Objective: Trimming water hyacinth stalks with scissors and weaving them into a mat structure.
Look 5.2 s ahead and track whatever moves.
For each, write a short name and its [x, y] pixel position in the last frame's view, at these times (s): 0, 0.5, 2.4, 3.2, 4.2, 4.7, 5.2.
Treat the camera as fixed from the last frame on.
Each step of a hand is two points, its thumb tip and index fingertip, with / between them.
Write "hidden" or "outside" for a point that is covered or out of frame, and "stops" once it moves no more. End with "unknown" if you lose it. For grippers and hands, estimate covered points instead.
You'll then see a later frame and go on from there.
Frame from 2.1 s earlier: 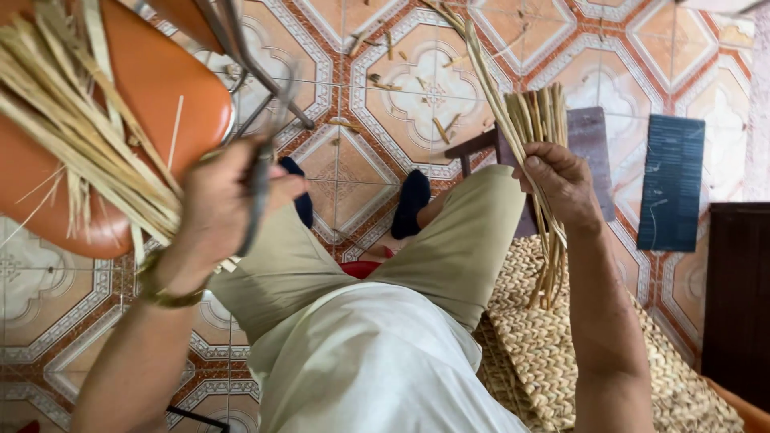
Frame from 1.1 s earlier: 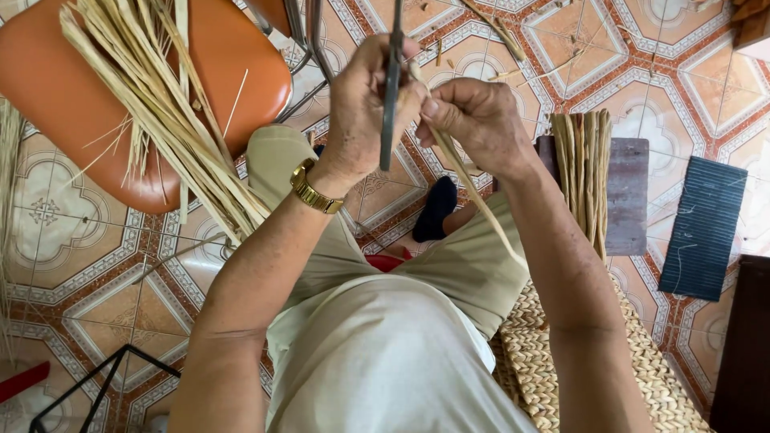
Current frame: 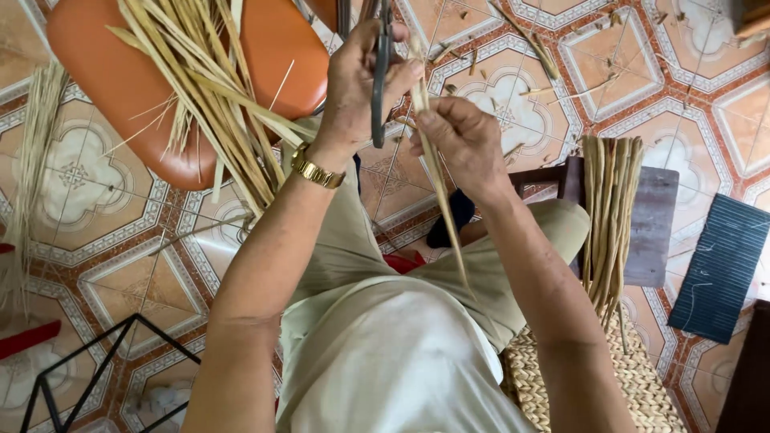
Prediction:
black-handled metal scissors: [384, 30] [415, 101] [409, 117] [176, 127] [195, 72] [202, 69] [206, 72]
dried water hyacinth stalk: [436, 168] [450, 154] [567, 69] [250, 180] hidden hidden hidden
bundle of split hyacinth strips: [211, 90] [211, 90] [211, 90] [211, 90] [209, 122] [202, 122] [213, 122]
left hand: [418, 69]/[407, 47] [429, 134]/[412, 115] [442, 151]/[418, 114] [227, 138]/[211, 120] [219, 92]/[176, 84] [234, 94]/[187, 85] [236, 104]/[195, 81]
right hand: [426, 118]/[416, 117] [442, 97]/[437, 100] outside/[626, 16] [261, 56]/[262, 41] [232, 188]/[242, 144] [217, 188]/[226, 137] [356, 183]/[357, 154]

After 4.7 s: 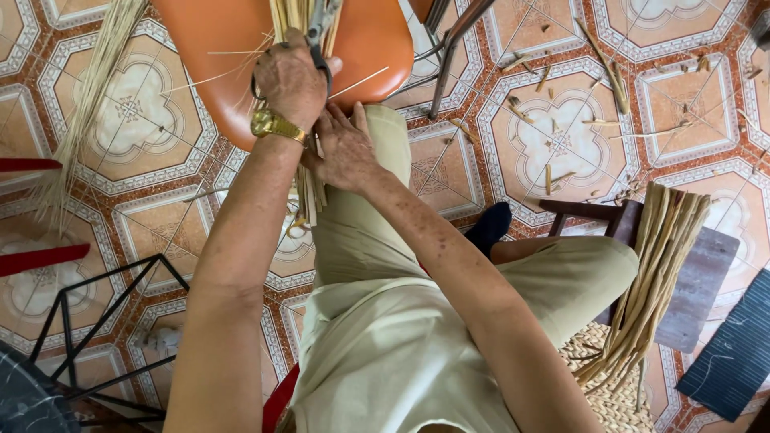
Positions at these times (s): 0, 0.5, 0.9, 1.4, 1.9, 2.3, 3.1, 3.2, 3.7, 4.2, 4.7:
black-handled metal scissors: [315, 31] [318, 35] [327, 45] [311, 50] [298, 46] [304, 29] [272, 62] [278, 64] [297, 40] [288, 44] [291, 59]
dried water hyacinth stalk with bent tip: hidden hidden hidden hidden hidden hidden [645, 292] [651, 289] [713, 275] [671, 208] [477, 122]
bundle of split hyacinth strips: [301, 84] [308, 87] [312, 80] [309, 81] [311, 88] [322, 69] [298, 80] [301, 86] [325, 52] [316, 55] [316, 85]
left hand: [338, 64]/[296, 43] [337, 74]/[305, 41] [341, 83]/[311, 48] [327, 83]/[301, 54] [320, 62]/[297, 63] [309, 55]/[296, 45] [302, 47]/[308, 38] [308, 50]/[312, 41] [319, 64]/[302, 53] [309, 69]/[293, 55] [314, 80]/[294, 73]
right hand: [301, 155]/[321, 106] [436, 184]/[444, 155] [662, 229]/[667, 220] [361, 121]/[374, 81] [309, 137]/[314, 100] [566, 184]/[573, 169] [640, 282]/[648, 276] [643, 285]/[649, 278] [714, 274]/[696, 263] [672, 222]/[648, 213] [475, 142]/[477, 135]

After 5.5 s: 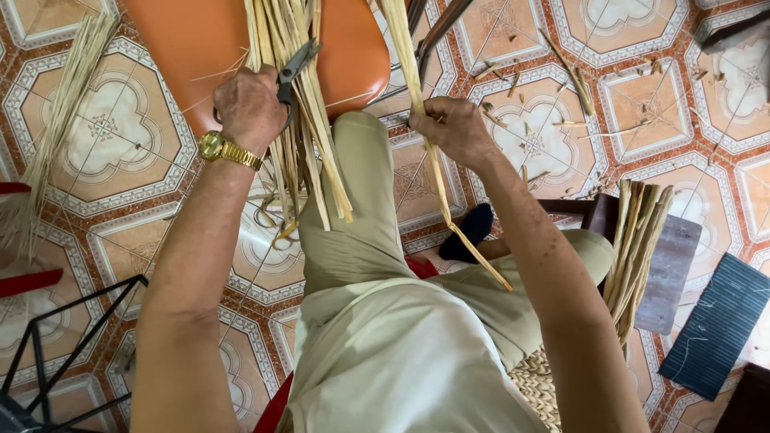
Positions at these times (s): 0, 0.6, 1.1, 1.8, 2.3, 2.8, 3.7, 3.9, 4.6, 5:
black-handled metal scissors: [288, 75] [282, 71] [311, 119] [455, 112] [456, 109] [463, 97] [466, 120] [455, 111] [445, 106] [462, 115]
dried water hyacinth stalk with bent tip: [423, 126] [455, 74] [612, 47] [673, 86] [667, 109] [517, 142] [481, 162] [482, 156] [483, 150] [478, 148]
bundle of split hyacinth strips: [291, 90] [293, 78] [307, 91] stops
left hand: [271, 108]/[268, 86] [261, 104]/[261, 85] [341, 136]/[336, 113] [479, 143]/[474, 133] [475, 134]/[474, 130] [490, 149]/[490, 95] [477, 168]/[487, 134] [469, 153]/[474, 118] [467, 160]/[472, 121] [468, 152]/[474, 122]
right hand: [414, 122]/[416, 123] [441, 122]/[438, 118] [637, 45]/[624, 34] outside/[755, 109] [763, 129]/[749, 118] [503, 167]/[499, 160] [476, 185]/[477, 156] [473, 172]/[469, 150] [482, 146]/[494, 145] [479, 166]/[481, 155]

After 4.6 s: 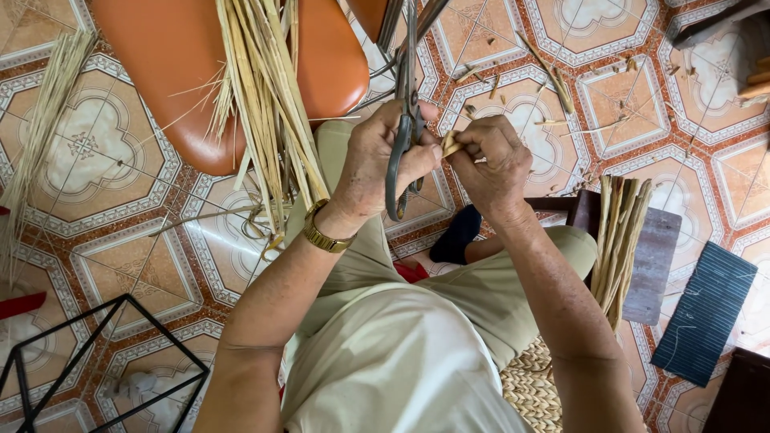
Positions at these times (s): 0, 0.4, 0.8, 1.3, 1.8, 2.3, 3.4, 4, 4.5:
black-handled metal scissors: [408, 102] [425, 110] [412, 92] [428, 116] [370, 84] [379, 103] [133, 35] [452, 77] [451, 138]
dried water hyacinth stalk with bent tip: [450, 144] [443, 142] [453, 147] [443, 140] [451, 139] [463, 127] [303, 108] [466, 172] [485, 147]
left hand: [434, 153]/[435, 115] [434, 146]/[437, 116] [437, 145]/[433, 116] [439, 141]/[429, 109] [418, 121]/[404, 89] [429, 124]/[406, 98] [221, 66]/[195, 40] [466, 118]/[463, 89] [462, 168]/[451, 127]
right hand: [451, 141]/[462, 140] [446, 159]/[446, 148] [473, 146]/[463, 145] [454, 153]/[454, 138] [498, 132]/[483, 130] [542, 130]/[525, 120] unknown

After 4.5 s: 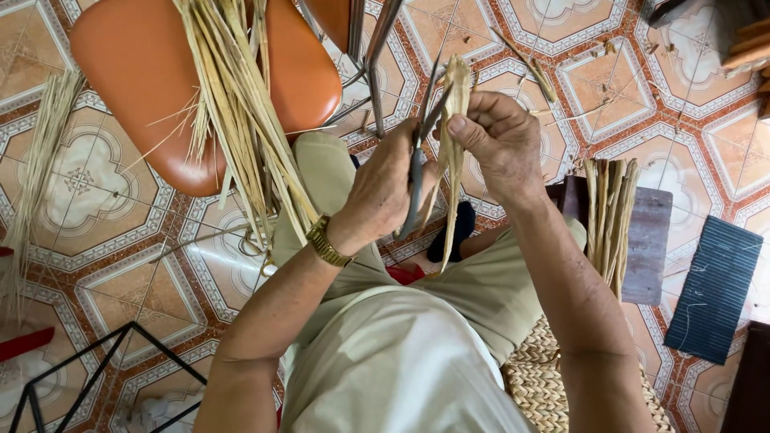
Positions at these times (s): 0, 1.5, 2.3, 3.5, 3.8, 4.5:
black-handled metal scissors: [420, 138] [378, 67] [257, 39] [218, 53] [212, 55] [168, 75]
dried water hyacinth stalk with bent tip: [454, 144] [434, 166] [353, 135] [340, 129] [338, 127] [301, 139]
bundle of split hyacinth strips: [237, 106] [237, 106] [237, 106] [237, 106] [237, 106] [204, 122]
left hand: [434, 167]/[419, 127] [408, 98]/[392, 67] [307, 17]/[297, 16] unknown
right hand: [455, 124]/[455, 106] [423, 137]/[435, 119] [520, 201]/[509, 196] [395, 167]/[382, 125] [321, 120]/[308, 113] [297, 104]/[278, 104]

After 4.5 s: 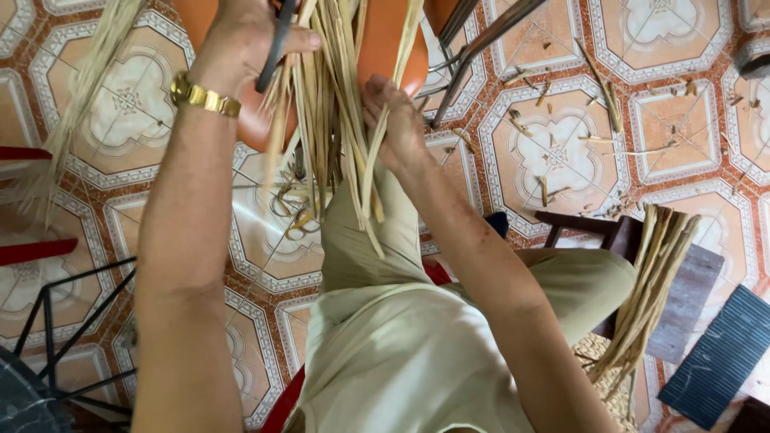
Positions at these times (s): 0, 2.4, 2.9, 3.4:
woven hyacinth mat: [602, 391] [602, 391] outside outside
right hand: [390, 85]/[368, 80] outside/[672, 430] outside outside

